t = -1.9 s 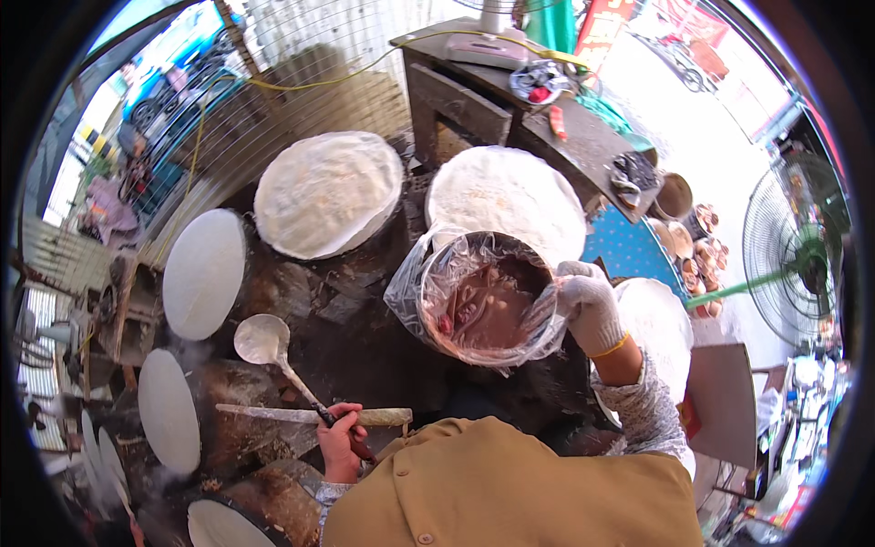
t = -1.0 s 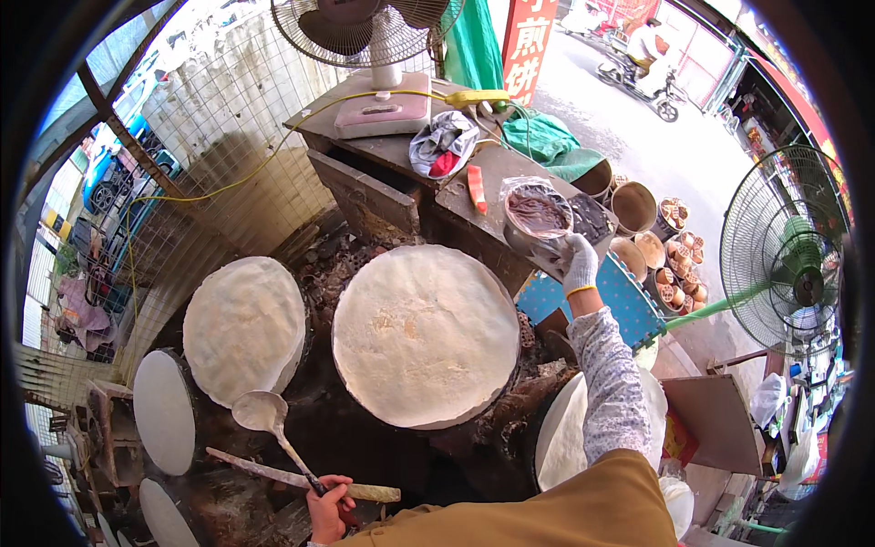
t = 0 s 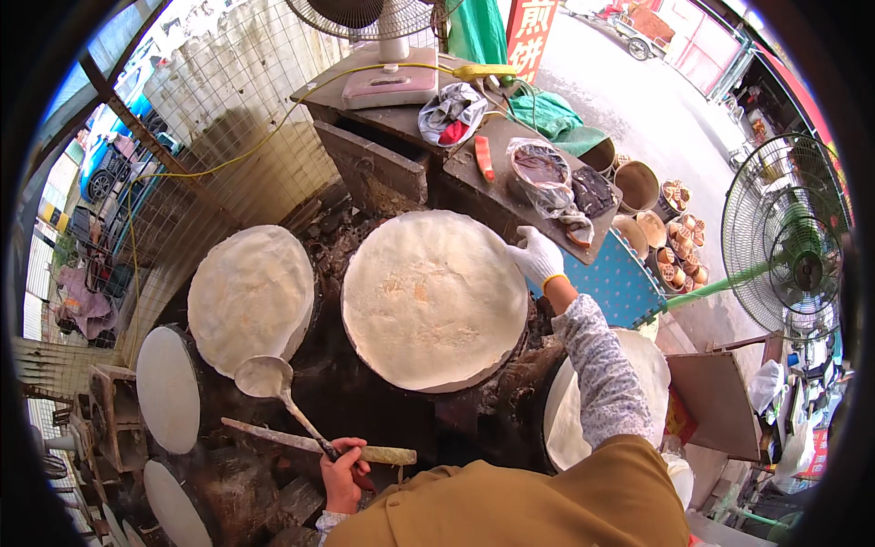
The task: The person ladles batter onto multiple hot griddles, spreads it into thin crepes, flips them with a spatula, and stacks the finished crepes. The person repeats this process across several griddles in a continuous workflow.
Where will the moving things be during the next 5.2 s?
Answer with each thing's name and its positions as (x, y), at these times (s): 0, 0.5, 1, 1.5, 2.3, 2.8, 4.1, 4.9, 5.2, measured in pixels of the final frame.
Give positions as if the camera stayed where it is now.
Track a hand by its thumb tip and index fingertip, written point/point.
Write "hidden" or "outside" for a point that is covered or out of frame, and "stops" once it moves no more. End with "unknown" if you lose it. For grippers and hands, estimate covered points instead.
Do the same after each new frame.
metal ladle with a dark handle: (288, 402) (276, 448) (263, 491) (280, 521) (252, 475) (328, 468) (532, 488) (557, 499) (580, 501)
long flat wooden spatula: (319, 444) (302, 484) (300, 515) (319, 536) (296, 504) (355, 505) (523, 523) (539, 531) (553, 533)
thin crepe with golden patches: (435, 299) (428, 285) (201, 286) (263, 301) (428, 316) (598, 384) (693, 505) (659, 505) (663, 511)
thin pale round crepe: (250, 301) (250, 301) (250, 301) (250, 301) (401, 496) hidden hidden hidden hidden
left hand: (356, 449)/(354, 443) (344, 483)/(343, 478) (331, 505)/(327, 501) (343, 519)/(337, 517) (322, 499)/(318, 496) (383, 509)/(382, 505) (534, 523)/(537, 518) (545, 532)/(549, 525) (556, 538)/(560, 532)
right hand: (507, 249)/(521, 232) (485, 243)/(490, 236) (199, 185)/(210, 185) (291, 251)/(308, 220) (558, 240)/(535, 220) (633, 426)/(639, 420) (674, 519)/(674, 520) (620, 528)/(623, 525) (621, 540)/(635, 526)

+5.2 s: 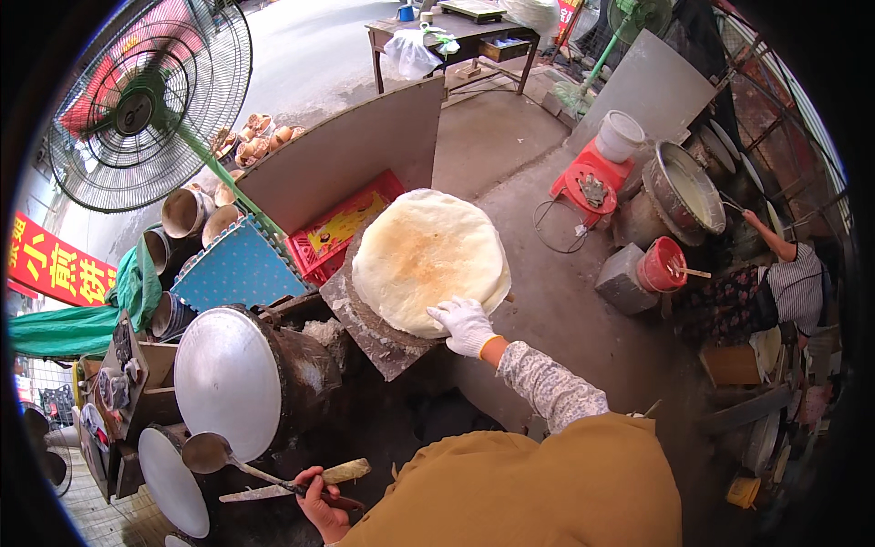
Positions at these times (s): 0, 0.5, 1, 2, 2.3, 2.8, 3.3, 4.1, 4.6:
metal ladle with a dark handle: (243, 466) (257, 437) (348, 306) (366, 296) (371, 289) (379, 286) (376, 289) (370, 307) (365, 368)
long flat wooden spatula: (294, 485) (318, 455) (414, 339) (429, 330) (433, 325) (439, 324) (439, 329) (435, 338) (432, 377)
thin crepe with golden patches: (428, 263) (433, 260) (430, 259) (433, 258) (431, 260) (431, 263) (430, 265) (420, 268) (399, 272)
left hand: (317, 476)/(310, 471) (346, 451)/(336, 445) (442, 343)/(432, 336) (452, 332)/(443, 325) (454, 329)/(446, 321) (460, 328)/(450, 320) (458, 333)/(450, 325) (456, 340)/(447, 333) (457, 369)/(447, 367)
right hand: (451, 329)/(433, 310) (496, 246)/(508, 231) (481, 250)/(488, 244) (483, 246)/(493, 238) (479, 246)/(485, 241) (475, 236)/(476, 230) (485, 250)/(493, 245) (472, 239)/(477, 234) (485, 232)/(487, 221)

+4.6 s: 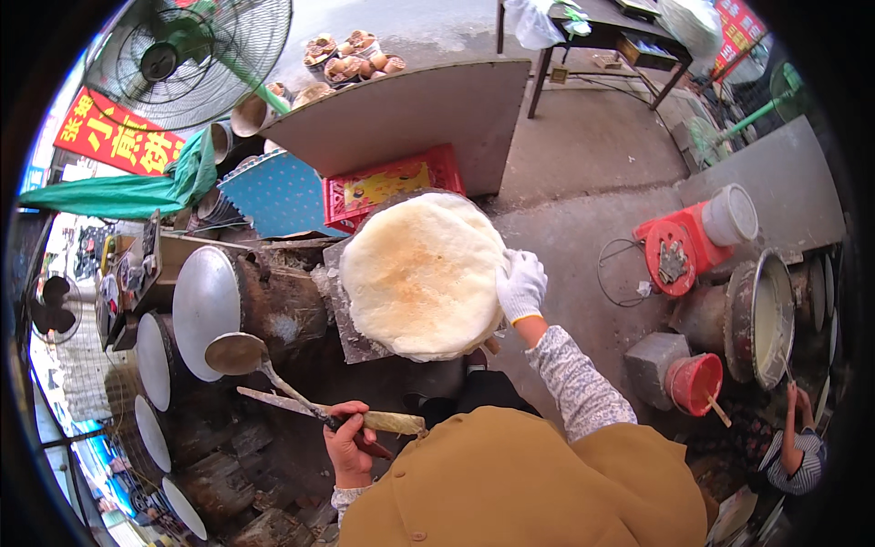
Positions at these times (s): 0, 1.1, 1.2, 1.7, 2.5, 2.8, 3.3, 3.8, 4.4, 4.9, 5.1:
metal ladle with a dark handle: (276, 380) outside outside outside outside (438, 544) outside outside (215, 543) (172, 333) (205, 300)
long flat wooden spatula: (330, 413) (267, 534) (263, 530) outside outside outside outside outside (242, 429) (233, 281) (241, 282)
left hand: (358, 417)/(349, 410) outside outside outside/(450, 546) (446, 544)/(452, 534) (441, 536)/(450, 524) outside outside outside (185, 353)/(198, 364) (216, 323)/(228, 334)
right hand: (498, 272)/(508, 259) (322, 523)/(320, 520) (321, 520)/(319, 518) (333, 525)/(337, 518) (355, 539)/(357, 537) (366, 542)/(367, 536) outside outside (291, 419)/(273, 411) (275, 323)/(274, 303) (280, 330)/(279, 311)

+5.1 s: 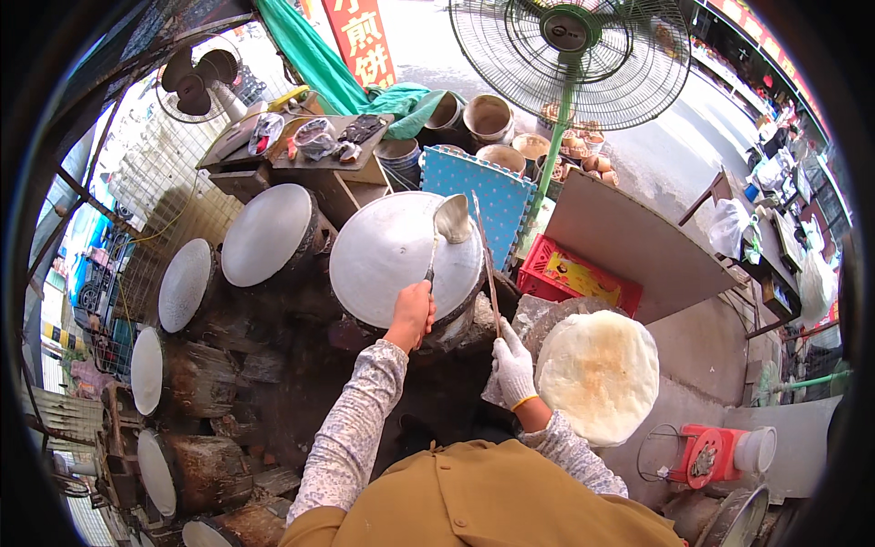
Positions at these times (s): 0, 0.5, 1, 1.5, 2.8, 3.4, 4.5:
metal ladle with a dark handle: (435, 249) (342, 196) (306, 266) (311, 282) hidden (317, 335) (316, 358)
long flat wooden spatula: (488, 269) (470, 259) (475, 263) (444, 254) (409, 255) (415, 248) (415, 288)
left hand: (427, 278)/(430, 299) (339, 248)/(329, 247) (301, 313)/(316, 330) (301, 329)/(313, 352) unknown
right hand: (498, 341)/(500, 322) (478, 314)/(487, 290) (480, 318)/(486, 304) (457, 298)/(461, 287) (450, 281)/(450, 276) (464, 266)/(461, 265) (478, 279)/(473, 281)

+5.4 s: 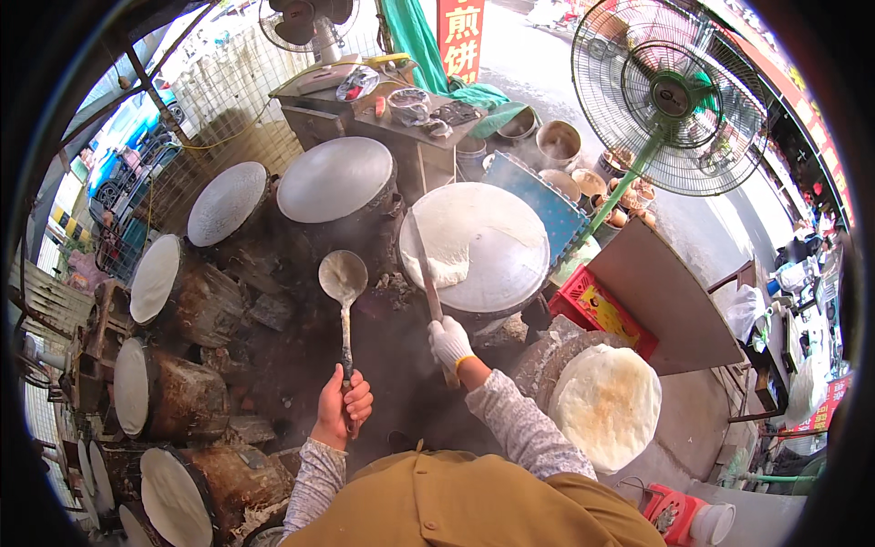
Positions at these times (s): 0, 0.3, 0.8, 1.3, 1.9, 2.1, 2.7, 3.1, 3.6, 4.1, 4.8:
metal ladle with a dark handle: (346, 320) (315, 344) (321, 341) (355, 324) (391, 313) (381, 317) (409, 313) (417, 318) (428, 312) (441, 281) (317, 288)
long flat wooden spatula: (431, 291) (452, 312) (478, 320) (481, 303) (527, 232) (544, 249) (503, 285) (495, 297) (488, 273) (516, 291) (486, 294)
left hand: (337, 362)/(350, 384) (311, 384)/(323, 404) (314, 381)/(325, 403) (345, 367)/(359, 390) (380, 357)/(394, 377) (371, 362)/(387, 384) (390, 355)/(400, 379) (397, 357)/(404, 381) (411, 343)/(417, 365) (439, 299)/(452, 317) (318, 386)/(328, 423)
right hand: (431, 324)/(431, 329) (448, 351)/(444, 357) (475, 351)/(470, 361) (498, 349)/(494, 366) (545, 257)/(548, 262) (556, 294)/(557, 280) (505, 326)/(509, 315) (488, 350)/(494, 337) (500, 310)/(499, 303) (533, 338)/(534, 327) (525, 334)/(524, 321)

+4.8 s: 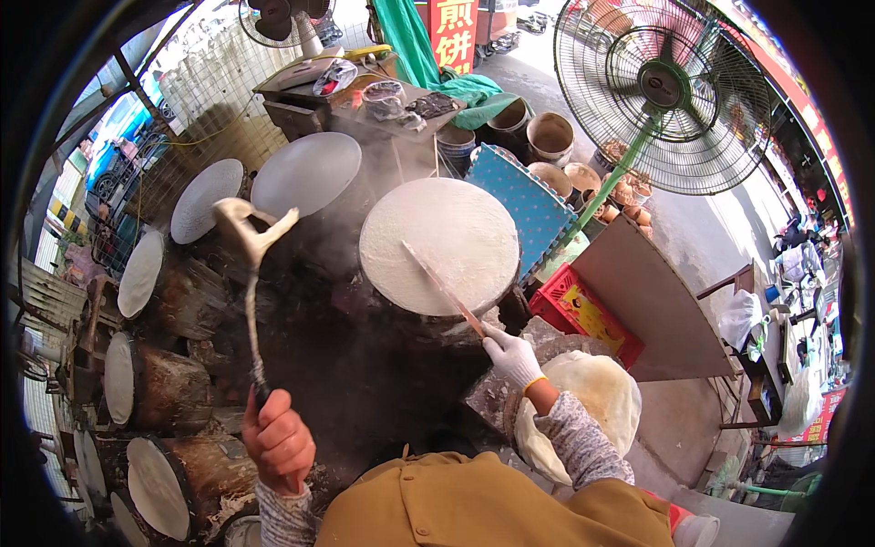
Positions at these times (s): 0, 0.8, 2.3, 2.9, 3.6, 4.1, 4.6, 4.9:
metal ladle with a dark handle: (252, 294) outside outside outside outside outside outside outside
long flat wooden spatula: (448, 294) (330, 452) (101, 458) (193, 304) (673, 284) (531, 454) (477, 417) (517, 362)
thin white round crepe: (157, 488) (157, 488) (140, 488) (230, 415) (648, 364) (586, 415) (578, 415) (578, 415)
left hand: (252, 387)/(260, 422) outside outside outside (291, 541)/(308, 541) outside outside outside
right hand: (489, 338)/(489, 323) (383, 467)/(380, 448) (124, 447)/(128, 439) (258, 371)/(271, 367) (699, 359)/(704, 361) (550, 466)/(555, 453) (515, 433)/(517, 422) (548, 363)/(546, 358)

